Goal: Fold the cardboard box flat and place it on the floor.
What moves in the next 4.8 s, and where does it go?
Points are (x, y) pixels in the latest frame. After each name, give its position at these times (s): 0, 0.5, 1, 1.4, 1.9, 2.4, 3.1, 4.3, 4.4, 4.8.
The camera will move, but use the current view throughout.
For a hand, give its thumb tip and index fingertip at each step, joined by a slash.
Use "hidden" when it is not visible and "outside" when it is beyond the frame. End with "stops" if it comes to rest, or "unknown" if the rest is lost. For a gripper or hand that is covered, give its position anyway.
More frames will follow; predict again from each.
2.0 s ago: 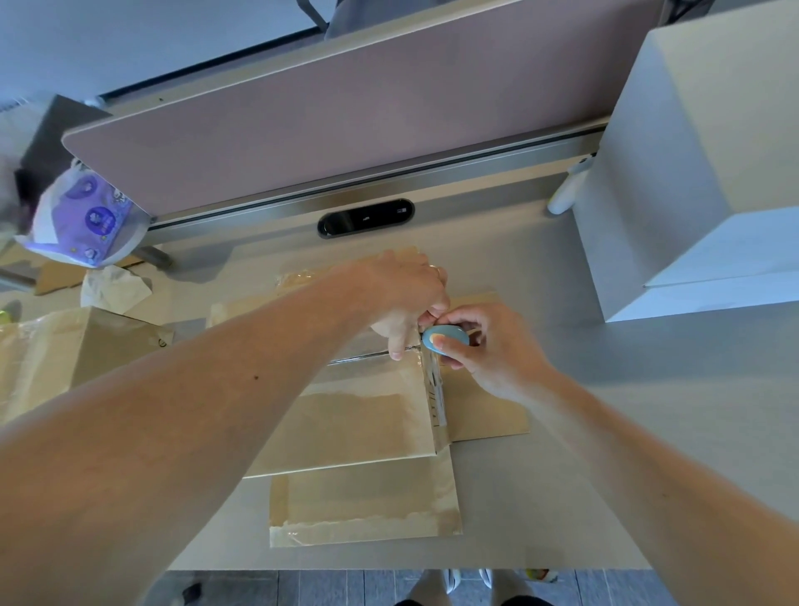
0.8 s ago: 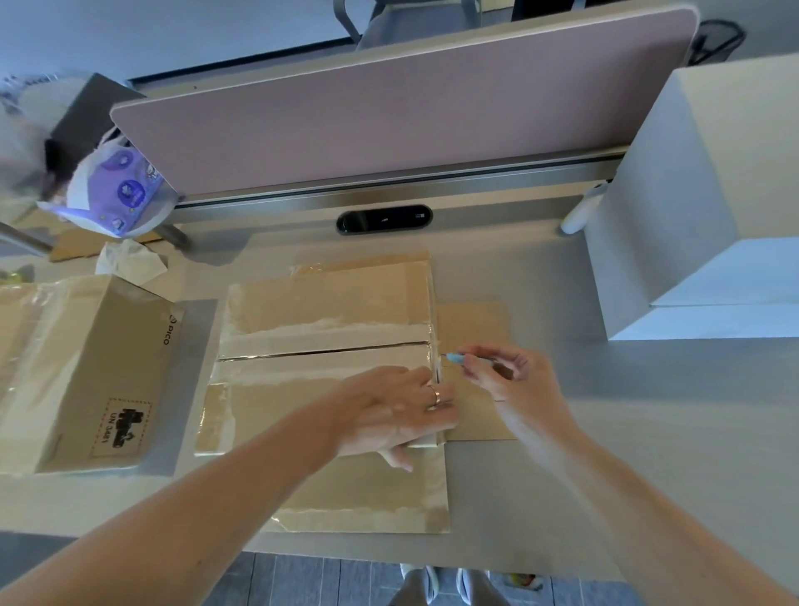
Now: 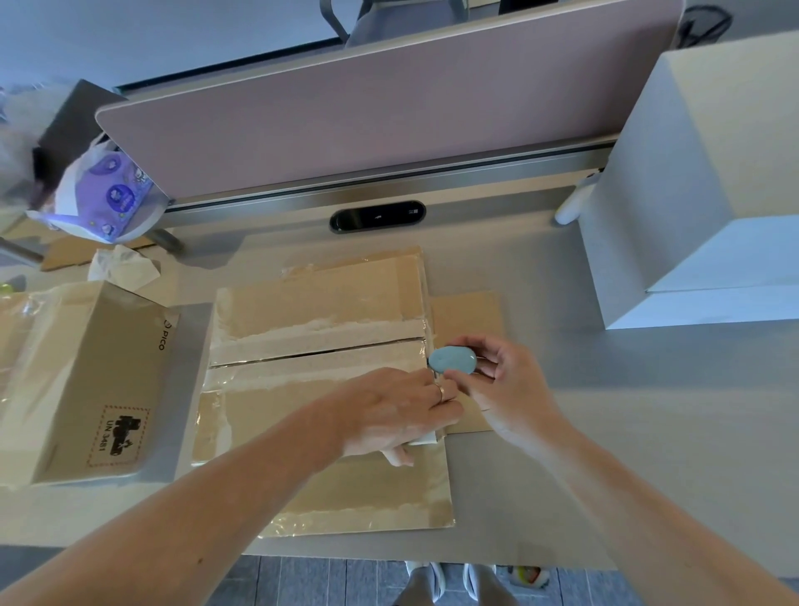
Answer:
brown cardboard box: (321, 369) (323, 370) (319, 374) (319, 374) (306, 380) (289, 383) (264, 384) (168, 390) (168, 390) (205, 382)
small light-blue box cutter: (452, 360) (489, 307) (407, 315) (209, 344) (180, 359) (182, 358) (184, 354) (183, 384) (185, 384) (175, 391)
left hand: (409, 448)/(439, 404) (406, 462)/(441, 414) (380, 320)/(394, 319) (196, 338)/(209, 336) (175, 353)/(182, 350) (176, 351)/(186, 346) (180, 345)/(191, 341) (180, 377)/(189, 372) (180, 381)/(192, 375) (177, 391)/(184, 379)
right hand: (448, 378)/(450, 348) (467, 316)/(482, 300) (407, 307)/(422, 307) (248, 310)/(254, 322) (191, 321)/(203, 328) (180, 315)/(212, 321) (176, 309)/(218, 318) (170, 335)/(195, 334) (186, 400)/(200, 385) (197, 446)/(217, 417)

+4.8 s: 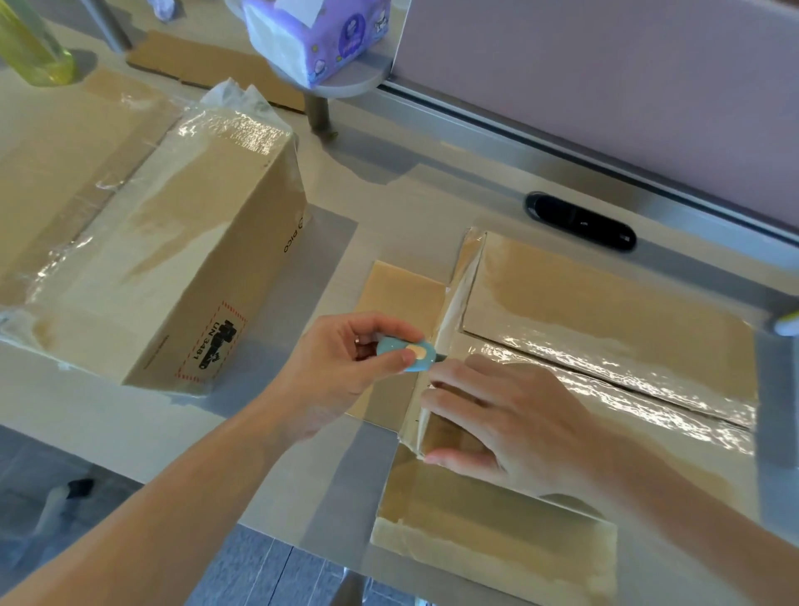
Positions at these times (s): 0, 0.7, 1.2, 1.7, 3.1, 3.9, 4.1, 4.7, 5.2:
brown cardboard box: (574, 400) (585, 388) (596, 391) (656, 426) (679, 431) (678, 428) (689, 426) (693, 426) (683, 436)
small light-blue box cutter: (407, 354) (430, 338) (417, 294) (643, 312) outside outside outside outside outside
left hand: (416, 356)/(422, 341) (437, 344)/(438, 318) (418, 302)/(415, 276) (575, 313)/(597, 312) outside outside outside outside (765, 410)/(779, 410)
right hand: (427, 448)/(435, 409) (423, 444)/(441, 408) (418, 457)/(440, 418) (745, 456)/(782, 433) (775, 457)/(768, 463) (790, 460)/(760, 459) (793, 461)/(769, 462) (795, 464)/(776, 468) (791, 461)/(765, 464)

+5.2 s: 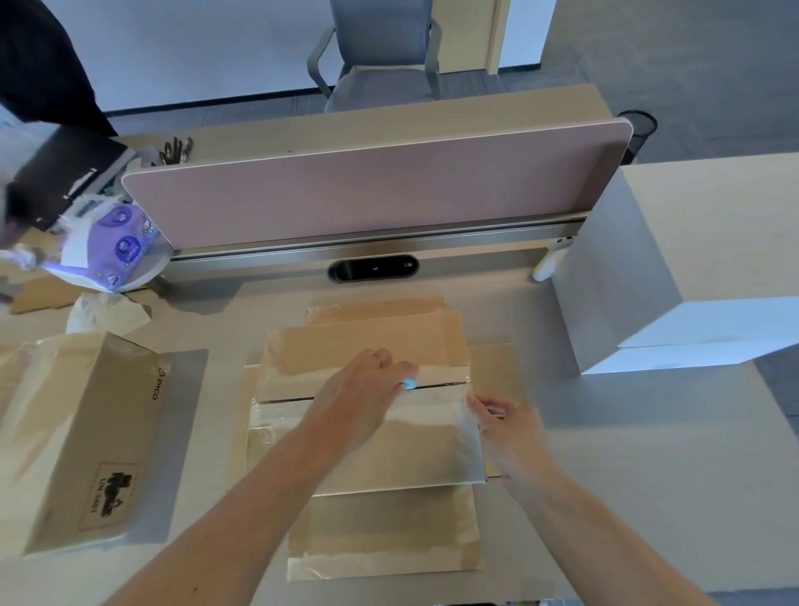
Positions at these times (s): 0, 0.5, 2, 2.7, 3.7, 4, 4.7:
brown cardboard box: (368, 419) (367, 419) (386, 432) (388, 492) (345, 468) (348, 411) (357, 392)
small light-blue box cutter: (408, 384) (220, 402) (552, 545) stops
left hand: (400, 381)/(415, 375) (208, 406)/(225, 397) (427, 506)/(402, 387) (413, 486)/(402, 491) (326, 453)/(320, 392) (319, 346)/(303, 294) (370, 370)/(319, 305)
right hand: (470, 394)/(466, 402) (476, 395)/(472, 403) (555, 551)/(571, 552) (519, 421)/(495, 441) (383, 456)/(405, 391) (405, 337)/(419, 286) (368, 363)/(405, 297)

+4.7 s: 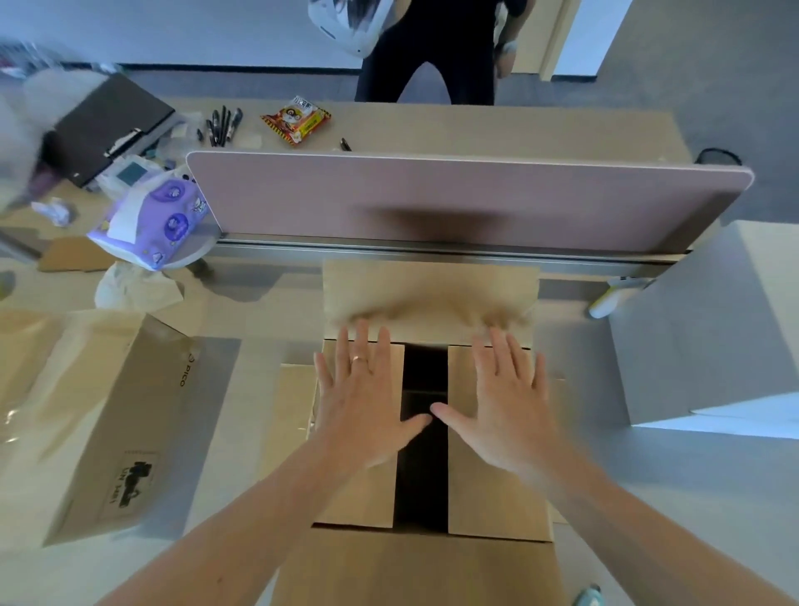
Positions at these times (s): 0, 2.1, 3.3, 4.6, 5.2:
brown cardboard box: (422, 431) (401, 431) (397, 416) (392, 427) (400, 434)
left hand: (431, 403)/(383, 323) (320, 485)/(356, 432) (323, 387)/(346, 329) (296, 510)/(322, 488) (403, 478)/(388, 419)
right hand: (433, 397)/(477, 328) (507, 388)/(514, 375) (507, 394)/(530, 380) (506, 541)/(460, 483) (413, 477)/(429, 423)

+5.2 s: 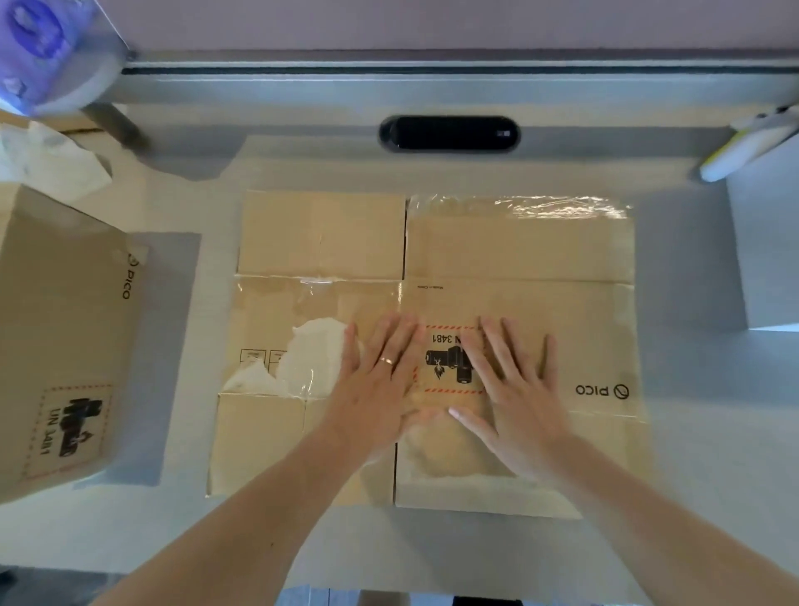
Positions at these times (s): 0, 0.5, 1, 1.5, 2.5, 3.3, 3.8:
brown cardboard box: (431, 350) (431, 345) (430, 339) (401, 370) (346, 473) outside hidden
left hand: (437, 405)/(412, 331) (418, 307)/(390, 246) (541, 256)/(547, 200) (410, 259)/(379, 213) (255, 358)/(215, 373) outside unknown
right hand: (451, 405)/(469, 334) (517, 350)/(544, 294) (517, 351)/(546, 296) (489, 321)/(513, 261) (456, 410)/(494, 412) (398, 545)/(402, 494) unknown

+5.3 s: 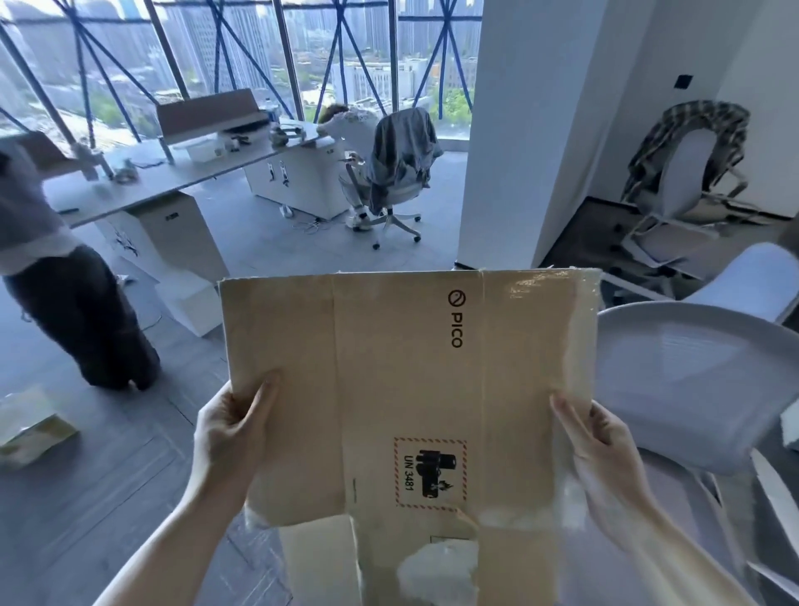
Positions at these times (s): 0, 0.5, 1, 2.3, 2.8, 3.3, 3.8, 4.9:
brown cardboard box: (412, 444) (406, 264) (403, 189) (455, 127) (473, 136) (478, 194) (476, 262) (475, 284)

